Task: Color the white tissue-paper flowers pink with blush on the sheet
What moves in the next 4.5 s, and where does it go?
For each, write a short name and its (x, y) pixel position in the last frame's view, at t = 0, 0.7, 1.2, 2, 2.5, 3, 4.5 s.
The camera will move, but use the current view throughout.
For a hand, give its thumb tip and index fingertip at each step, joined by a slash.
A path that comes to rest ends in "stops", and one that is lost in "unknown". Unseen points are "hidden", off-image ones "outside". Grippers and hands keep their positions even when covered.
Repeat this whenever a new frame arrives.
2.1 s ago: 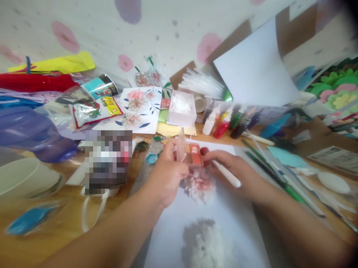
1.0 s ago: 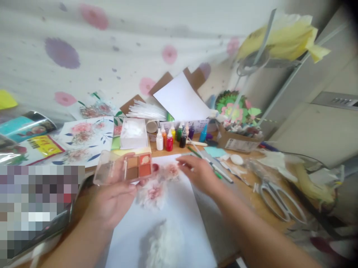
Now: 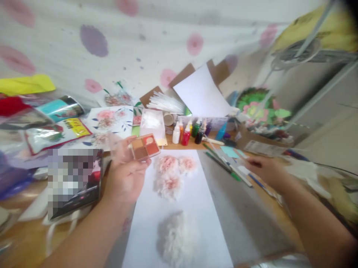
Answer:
blush palette with clear lid: (144, 147) (142, 147) (143, 149) (142, 148) (140, 148) (144, 150) (161, 165)
white-handled makeup brush: (263, 165) (177, 158) (175, 163) (172, 159) (167, 163) (198, 150) (178, 160)
left hand: (147, 162)/(136, 139) (144, 161)/(135, 139) (144, 162)/(136, 140) (144, 163)/(134, 138) (144, 164)/(135, 140) (145, 164)/(132, 135) (162, 172)/(165, 155)
right hand: (244, 164)/(242, 164) (171, 165)/(172, 170) (171, 171)/(173, 177) (165, 165)/(169, 172) (164, 171)/(173, 177) (189, 154)/(190, 160) (173, 166)/(173, 166)

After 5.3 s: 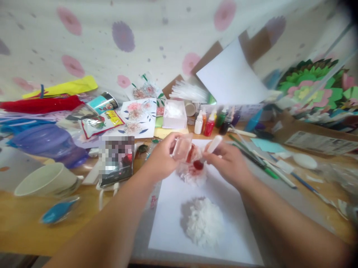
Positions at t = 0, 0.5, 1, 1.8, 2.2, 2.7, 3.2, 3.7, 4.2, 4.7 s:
blush palette with clear lid: (185, 151) (179, 147) (187, 154) (189, 155) (190, 156) (190, 155) (191, 156) (191, 156) (179, 144) (180, 152)
white-handled makeup brush: (210, 150) (206, 157) (216, 146) (220, 151) (208, 156) (213, 151) (216, 149) (207, 154) (208, 156) (283, 171)
left hand: (184, 160)/(188, 142) (174, 160)/(179, 137) (187, 164)/(191, 144) (192, 159)/(192, 145) (196, 156)/(192, 144) (195, 165)/(191, 143) (199, 170)/(192, 146) (196, 168)/(193, 146) (175, 157)/(175, 132) (172, 169)/(175, 139)
right hand: (200, 154)/(200, 157) (200, 162)/(200, 166) (206, 150)/(207, 151) (208, 154)/(208, 157) (204, 155)/(206, 158) (204, 151)/(205, 158) (204, 154)/(204, 159) (201, 156)/(201, 162) (201, 159)/(202, 165) (272, 165)/(266, 169)

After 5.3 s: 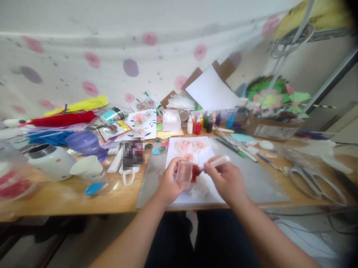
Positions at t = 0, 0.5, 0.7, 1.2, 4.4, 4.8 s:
white-handled makeup brush: (211, 165) (210, 167) (211, 167) (213, 171) (210, 186) (213, 180)
left hand: (193, 180)/(186, 160) (191, 185)/(185, 161) (186, 186)/(186, 160) (180, 169)/(186, 162) stops
right hand: (202, 164)/(203, 168) (204, 165)/(204, 170) (206, 165)/(206, 169) (206, 171)/(205, 174) (203, 183)/(197, 180) (202, 181)/(199, 178)

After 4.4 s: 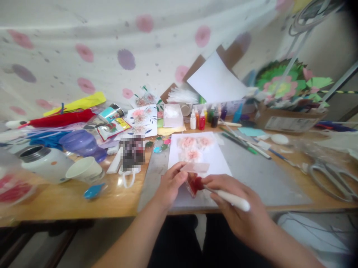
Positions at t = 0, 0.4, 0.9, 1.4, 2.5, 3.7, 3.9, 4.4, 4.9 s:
blush palette with clear lid: (193, 183) (193, 186) (192, 185) (189, 184) (193, 175) (185, 169) (185, 169) (185, 168) (187, 172)
white-handled makeup brush: (220, 194) (223, 187) (224, 186) (216, 183) (230, 188) (223, 169) (226, 171) (225, 178) (204, 178)
left hand: (186, 172)/(192, 168) (185, 172)/(191, 167) (185, 173)/(192, 168) (181, 170)/(193, 171) (192, 155)/(199, 167) (174, 152)/(189, 158) (175, 152)/(189, 159) (176, 152)/(190, 159) (181, 155)/(194, 163)
right hand: (211, 190)/(204, 186) (210, 187)/(206, 184) (210, 187)/(207, 182) (207, 187)/(204, 183) (210, 188)/(207, 184) (209, 173)/(213, 176) (209, 174)/(212, 178) (207, 182)/(207, 182) (201, 180)/(196, 174)

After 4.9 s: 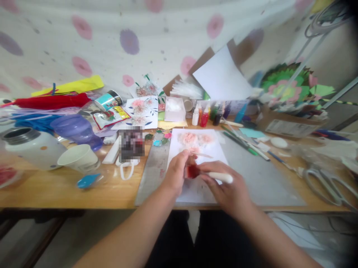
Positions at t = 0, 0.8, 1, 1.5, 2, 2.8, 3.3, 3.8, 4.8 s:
blush palette with clear lid: (191, 167) (196, 169) (197, 171) (190, 163) (190, 165) (194, 170) (195, 169) (196, 172) (193, 167)
white-handled makeup brush: (210, 175) (221, 191) (220, 188) (223, 179) (225, 185) (222, 182) (232, 181) (219, 183) (235, 174)
left hand: (186, 149)/(197, 158) (195, 153)/(200, 167) (196, 154)/(200, 165) (181, 148)/(192, 155) (183, 149)/(193, 157) (188, 150)/(199, 159) (188, 151)/(199, 160) (191, 153)/(200, 164) (185, 150)/(197, 159)
right hand: (206, 176)/(202, 170) (211, 188)/(203, 187) (215, 187)/(207, 189) (208, 182)/(207, 183) (215, 186)/(214, 184) (208, 180)/(205, 176) (211, 180)/(208, 176) (207, 181)/(203, 179) (219, 175)/(218, 172)

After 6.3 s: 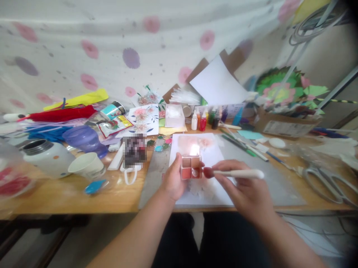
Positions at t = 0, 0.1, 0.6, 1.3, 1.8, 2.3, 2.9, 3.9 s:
blush palette with clear lid: (191, 167) (190, 166) (198, 174) (194, 175) (192, 175) (194, 175) stops
white-handled makeup brush: (232, 173) (229, 173) (226, 173) (216, 168) (224, 163) (222, 166) (210, 169) (214, 158)
left hand: (180, 150)/(199, 156) (179, 151)/(198, 155) (195, 176)/(198, 153) (200, 193)/(197, 164) (193, 189)/(189, 162) (197, 190)/(192, 162) (197, 194)/(193, 162) (197, 194)/(193, 163)
right hand: (217, 174)/(217, 170) (214, 175)/(215, 172) (216, 173)/(213, 170) (207, 175)/(204, 173) (213, 171)/(211, 170) (212, 171)/(211, 171) (209, 174)/(212, 175) (206, 166)/(209, 165)

